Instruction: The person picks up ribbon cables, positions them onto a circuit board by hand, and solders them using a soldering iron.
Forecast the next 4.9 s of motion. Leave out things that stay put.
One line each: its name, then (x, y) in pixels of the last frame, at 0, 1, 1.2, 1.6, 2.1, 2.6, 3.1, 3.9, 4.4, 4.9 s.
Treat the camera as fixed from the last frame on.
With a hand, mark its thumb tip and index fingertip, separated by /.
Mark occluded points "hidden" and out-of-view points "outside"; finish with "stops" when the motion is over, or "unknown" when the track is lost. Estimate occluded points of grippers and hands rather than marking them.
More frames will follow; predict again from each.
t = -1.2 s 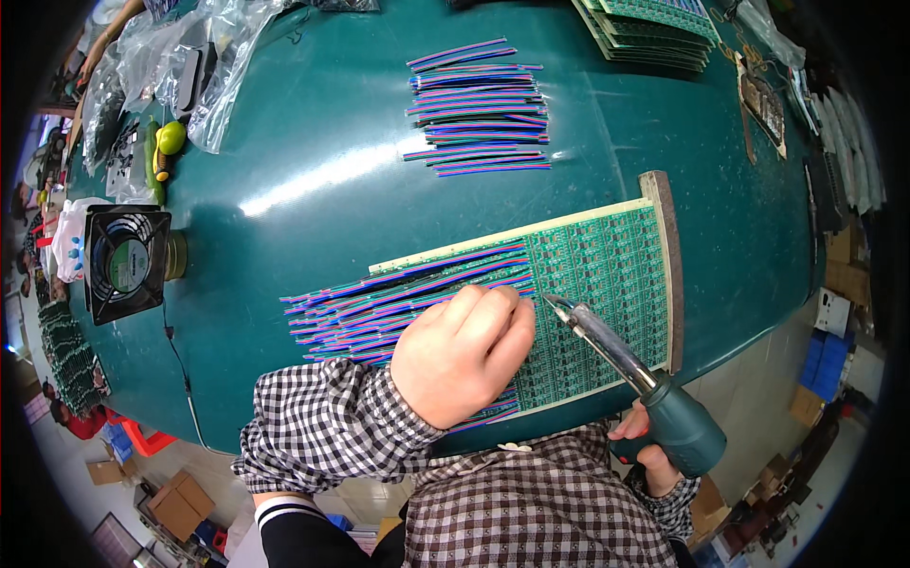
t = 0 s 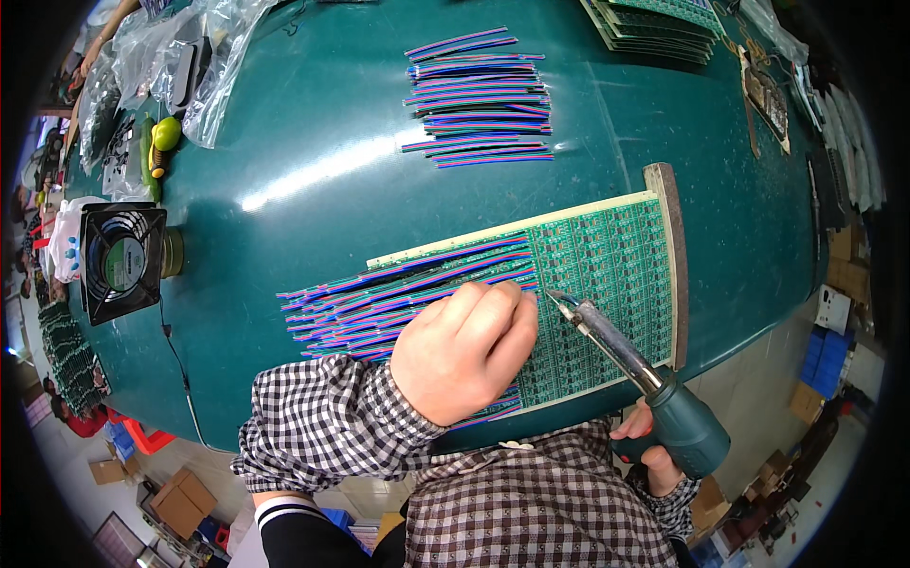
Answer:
green soldering gun: (670, 406) (665, 408) (671, 409) (671, 409) (667, 410) (669, 410) (670, 411) (671, 411) (697, 392) (743, 342)
left hand: (503, 339)/(529, 298) (507, 336)/(528, 301) (509, 341)/(524, 301) (505, 339)/(527, 300) (510, 339)/(525, 303) (506, 340)/(523, 303) (506, 341)/(524, 302) (505, 339)/(526, 304) (505, 336)/(528, 301) (502, 261)/(536, 230)
right hand: (640, 461)/(637, 410) (618, 461)/(631, 404) (623, 460)/(635, 404) (631, 463)/(635, 412) (622, 461)/(633, 406) (631, 462)/(631, 412) (625, 464)/(634, 414) (626, 463)/(634, 413) (682, 444)/(651, 400) (747, 375)/(706, 340)

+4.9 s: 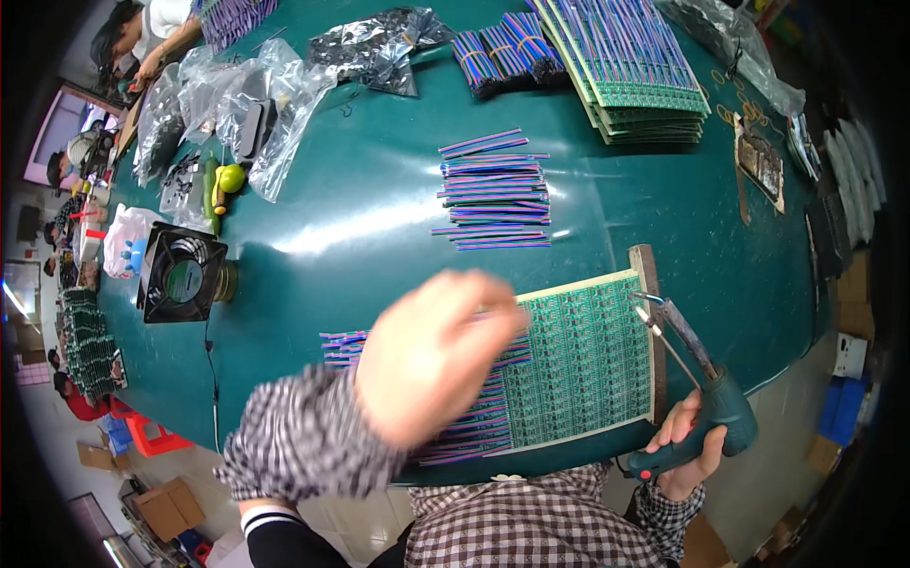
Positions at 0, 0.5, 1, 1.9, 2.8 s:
green soldering gun: (719, 398) (706, 300) (726, 343) (708, 408) (700, 427)
multicolored ribbon cable: hidden hidden hidden (494, 289) (487, 364)
left hand: (492, 331)/(519, 308) (541, 260)/(528, 249) (518, 238)/(516, 223) (487, 297)/(491, 284) (499, 405)/(516, 373)
right hand: (722, 427)/(684, 398) (732, 381)/(692, 368) (735, 402)/(708, 373) (712, 442)/(673, 404) (704, 467)/(664, 427)

